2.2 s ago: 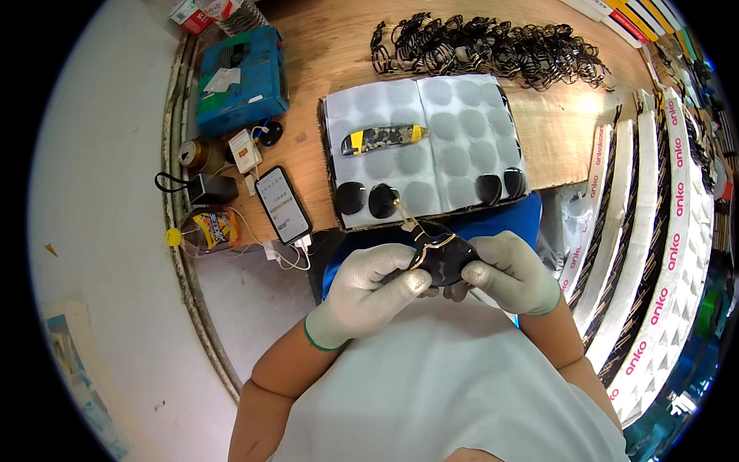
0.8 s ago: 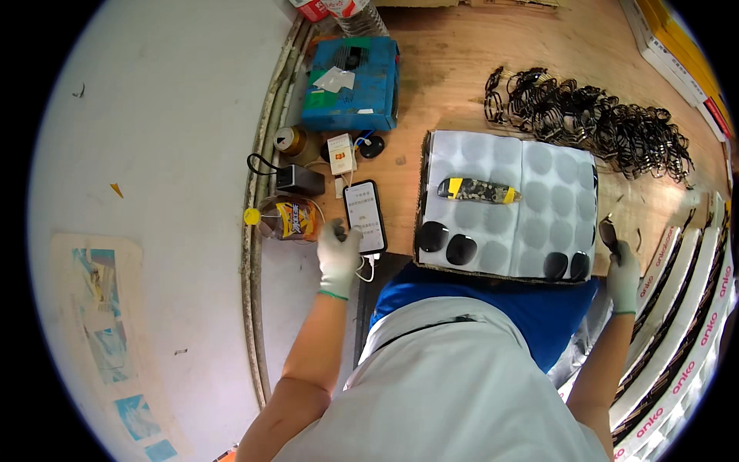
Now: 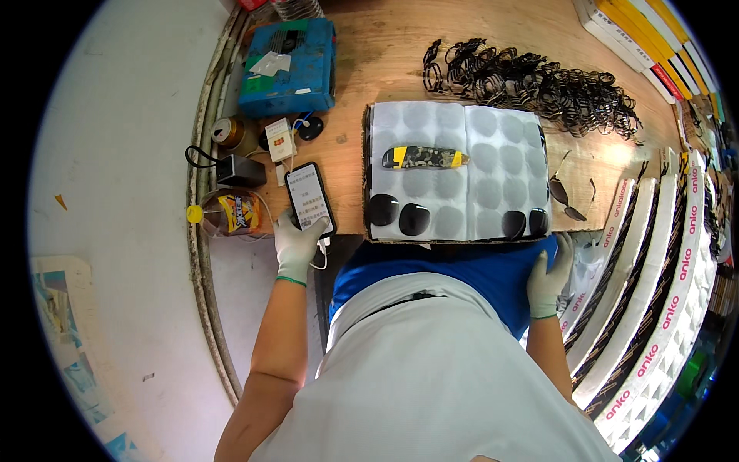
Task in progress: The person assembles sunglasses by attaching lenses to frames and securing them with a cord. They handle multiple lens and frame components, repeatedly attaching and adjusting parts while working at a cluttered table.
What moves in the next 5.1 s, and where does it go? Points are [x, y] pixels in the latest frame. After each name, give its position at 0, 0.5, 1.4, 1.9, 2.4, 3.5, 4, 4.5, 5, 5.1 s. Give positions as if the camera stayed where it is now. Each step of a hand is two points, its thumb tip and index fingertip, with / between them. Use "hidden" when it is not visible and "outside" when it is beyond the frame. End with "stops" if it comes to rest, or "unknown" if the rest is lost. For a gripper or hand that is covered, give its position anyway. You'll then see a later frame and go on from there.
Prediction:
black and gold sunglasses frame: hidden hidden [409, 36] [447, 243] [430, 274] [435, 274] [443, 280] [438, 277] [440, 277] [443, 280]
dark sunglass lens: [415, 218] [408, 218] [473, 203] [468, 252] [440, 275] [437, 280] [446, 284] stops
left hand: [321, 221]/[294, 211] [344, 187]/[317, 170] [423, 47]/[409, 49] [440, 273]/[444, 253] [369, 240]/[365, 227] [420, 304]/[428, 286] [418, 308]/[435, 298] [424, 302]/[429, 301] [429, 298]/[423, 297] [435, 302]/[428, 300]
right hand: [545, 254]/[560, 236] [411, 240]/[417, 211] [476, 220]/[475, 204] [471, 275]/[482, 245] [468, 278]/[457, 269] [457, 284]/[444, 273] [468, 288]/[449, 287] [466, 279]/[448, 285] [461, 283]/[455, 300] [466, 292]/[460, 307]

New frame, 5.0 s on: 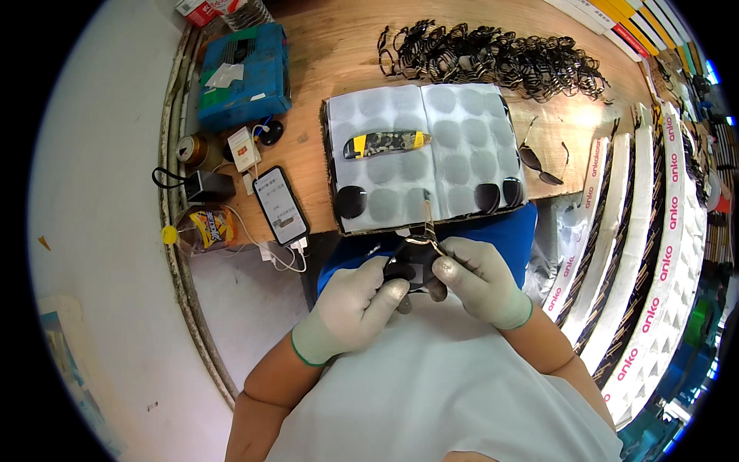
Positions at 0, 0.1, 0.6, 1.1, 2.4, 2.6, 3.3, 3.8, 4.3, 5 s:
black and gold sunglasses frame: [415, 260] [418, 263] [410, 266] [400, 301] [598, 211] [586, 214] [445, 257] [442, 263] [461, 261] [543, 183]
dark sunglass lens: [416, 263] [419, 266] [420, 266] [411, 301] [578, 244] [558, 243] hidden hidden hidden hidden
dark sunglass lens: [486, 198] [486, 198] [486, 198] [486, 198] [495, 198] [496, 202] [450, 264] [450, 269] [464, 265] hidden
left hand: [405, 283]/[401, 283] [412, 287]/[407, 286] [412, 299]/[412, 244] [402, 325]/[413, 284] [485, 215]/[474, 190] [487, 214]/[479, 199] [422, 258]/[439, 250] [431, 271]/[443, 264] [438, 282]/[450, 257] [430, 255]/[439, 231]
right hand: [436, 263]/[434, 282] [442, 272]/[440, 288] [431, 292]/[430, 283] [416, 317]/[410, 277] [577, 262]/[575, 235] [552, 255]/[575, 215] [462, 280]/[441, 277] [465, 277]/[449, 276] [456, 284]/[457, 276] [541, 193]/[541, 176]

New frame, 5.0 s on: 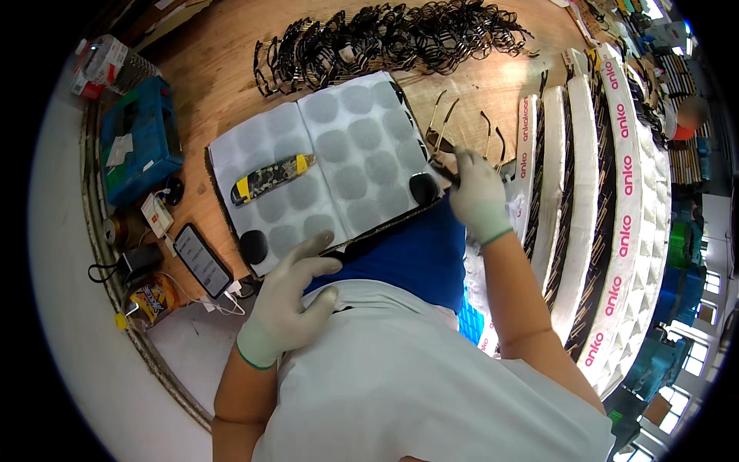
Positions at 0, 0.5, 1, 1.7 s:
black and gold sunglasses frame: [453, 172] [447, 143] [448, 155] [448, 155]
left hand: [330, 292]/[334, 265] [194, 283]/[184, 277] [221, 274]/[189, 268] [219, 273]/[188, 264]
right hand: [459, 178]/[456, 158] [454, 149]/[453, 143] [432, 228]/[457, 199] [577, 349]/[605, 237]

